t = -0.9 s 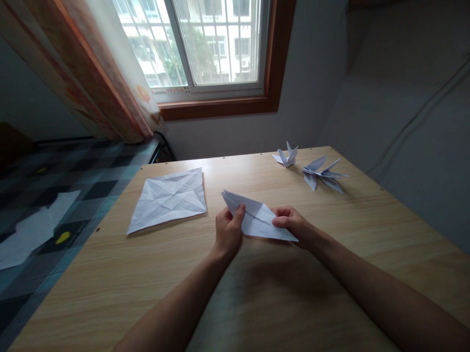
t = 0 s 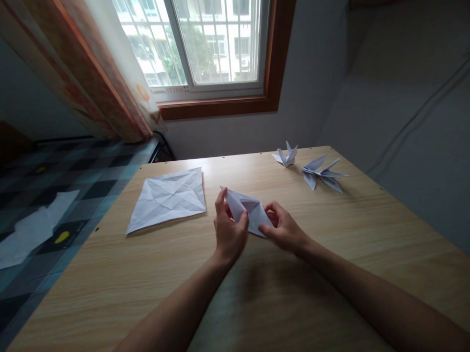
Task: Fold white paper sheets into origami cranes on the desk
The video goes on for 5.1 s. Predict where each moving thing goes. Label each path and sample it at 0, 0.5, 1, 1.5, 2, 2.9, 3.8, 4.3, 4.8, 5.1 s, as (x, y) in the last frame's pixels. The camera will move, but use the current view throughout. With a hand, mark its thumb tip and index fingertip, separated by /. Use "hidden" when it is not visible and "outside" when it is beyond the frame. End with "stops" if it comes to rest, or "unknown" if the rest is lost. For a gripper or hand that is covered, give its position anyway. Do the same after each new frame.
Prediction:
white origami crane paper: (250, 212) (255, 216) (260, 224) (256, 221) (257, 217) (247, 213) (254, 213) (254, 209) (254, 205) (272, 196)
left hand: (247, 213)/(226, 189) (247, 212)/(249, 214) (252, 220)/(253, 215) (256, 217)/(247, 211) (253, 219)/(247, 206) (231, 201)/(233, 203) (239, 209)/(237, 207) (227, 207)/(235, 200) (225, 207)/(229, 196) (231, 198)/(242, 204)
right hand: (260, 228)/(262, 215) (271, 206)/(272, 207) (272, 206)/(275, 209) (268, 211)/(271, 212) (272, 205)/(274, 208) (274, 203)/(275, 206) (274, 206)/(279, 203) (279, 210)/(268, 203) (279, 204)/(286, 206) (287, 192)/(291, 194)

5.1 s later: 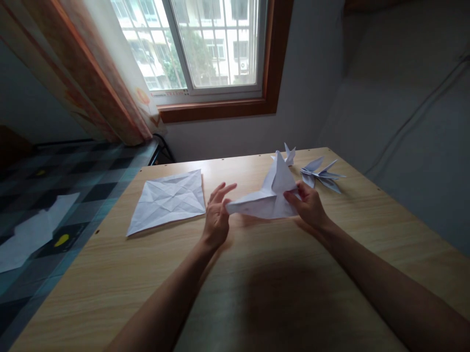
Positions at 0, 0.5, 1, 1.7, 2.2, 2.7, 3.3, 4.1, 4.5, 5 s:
white origami crane paper: (270, 198) (260, 202) (260, 200) (259, 224) (261, 224) (266, 226) (179, 195) (171, 199) (163, 201) (162, 200)
white origami crane paper: (311, 172) (311, 172) (311, 172) (311, 172) (311, 172) (311, 172) (311, 172) (303, 175) (283, 191) (260, 214)
left hand: (230, 200)/(240, 206) (241, 204)/(240, 196) (231, 199)/(232, 183) (271, 243)/(253, 207) (259, 266)/(244, 219) (254, 272)/(242, 218) (154, 167)/(148, 173) (180, 221)/(184, 215) (195, 217)/(191, 209) (224, 217)/(216, 198)
right hand: (284, 194)/(289, 195) (282, 197)/(283, 193) (288, 193)/(286, 184) (258, 213)/(256, 191) (275, 211)/(281, 192) (278, 202)/(274, 191) (302, 180)/(301, 174) (310, 184)/(302, 176) (296, 187)/(296, 186) (276, 208)/(278, 202)

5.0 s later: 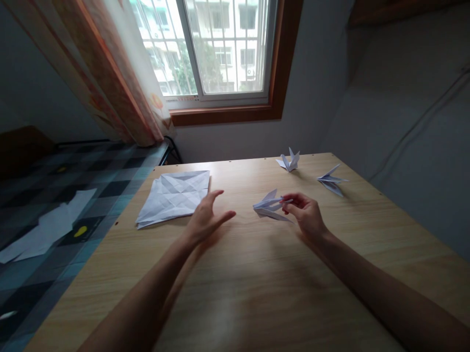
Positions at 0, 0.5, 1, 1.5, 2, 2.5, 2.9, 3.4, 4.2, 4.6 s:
white origami crane paper: (269, 205) (264, 207) (272, 205) (273, 206) (269, 204) (271, 218) (272, 219) (272, 221) (272, 222) (278, 212)
left hand: (233, 212)/(226, 195) (261, 210)/(262, 209) (275, 224)/(267, 207) (274, 223)/(265, 216) (266, 219)/(263, 207) (266, 218)/(266, 224) (266, 220)/(264, 212) (266, 222)/(266, 206) (266, 222)/(267, 217) (269, 221)/(272, 223)
right hand: (281, 205)/(283, 200) (269, 217)/(269, 211) (274, 218)/(272, 215) (269, 224)/(275, 209) (274, 216)/(280, 207) (272, 220)/(275, 216) (274, 217)/(281, 211) (275, 219)/(273, 220) (274, 223)/(272, 225) (281, 217)/(281, 219)

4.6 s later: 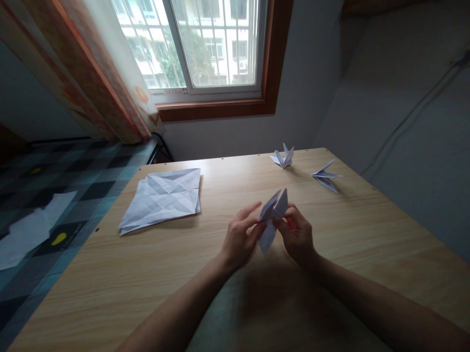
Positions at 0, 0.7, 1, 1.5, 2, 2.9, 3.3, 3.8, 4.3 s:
white origami crane paper: (272, 215) (261, 217) (260, 220) (263, 224) (266, 225) (261, 230) (258, 233) (257, 234) (255, 240)
left hand: (262, 224)/(266, 225) (265, 223)/(259, 222) (258, 219)/(251, 225) (261, 219)/(248, 218) (260, 221)/(260, 220) (262, 228)/(250, 215) (261, 231)/(252, 219) stops
right hand: (275, 219)/(275, 221) (265, 225)/(263, 219) (266, 224)/(263, 224) (267, 220)/(270, 208) (267, 217)/(271, 209) (268, 235)/(265, 217) (264, 240)/(267, 230) (264, 236)/(275, 233) (265, 228)/(274, 217)

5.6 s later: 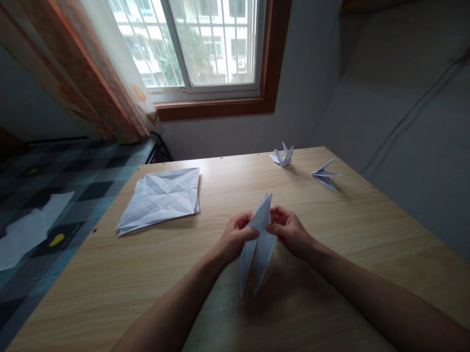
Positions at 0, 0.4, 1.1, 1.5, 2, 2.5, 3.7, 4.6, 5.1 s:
white origami crane paper: (259, 240) (258, 239) (259, 221) (263, 215) (258, 217) (262, 222) (265, 213) (268, 211) (268, 206)
left hand: (258, 235)/(253, 229) (257, 232)/(248, 228) (258, 218)/(246, 217) (253, 215)/(253, 208) (249, 213)/(249, 214) (260, 223)/(257, 219) (239, 210)/(247, 210) (248, 222)/(248, 221) (240, 216)/(242, 223)
right hand: (266, 228)/(266, 217) (266, 228)/(265, 218) (268, 223)/(271, 212) (272, 212)/(277, 207) (272, 214)/(269, 213) (272, 215)/(269, 207) (280, 213)/(276, 198) (286, 198)/(292, 191) (291, 200)/(300, 177)

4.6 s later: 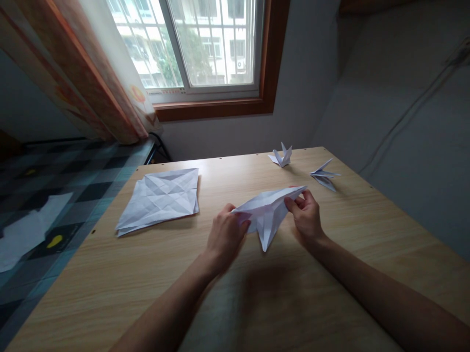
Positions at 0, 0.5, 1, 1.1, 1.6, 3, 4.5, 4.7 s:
white origami crane paper: (267, 211) (266, 207) (259, 206) (259, 208) (250, 209) (259, 231) (257, 233) (256, 233)
left hand: (247, 222)/(247, 222) (240, 216)/(241, 223) (234, 217)/(234, 223) (234, 216)/(234, 220) (222, 210)/(226, 193) (236, 217)/(235, 207) (231, 213)/(228, 217) (225, 214)/(225, 210)
right hand: (284, 198)/(291, 191) (290, 200)/(298, 177) (283, 217)/(273, 204) (282, 218)/(273, 199) (277, 218)/(279, 215) (263, 219)/(261, 196) (263, 227)/(253, 209) (259, 233)/(259, 207)

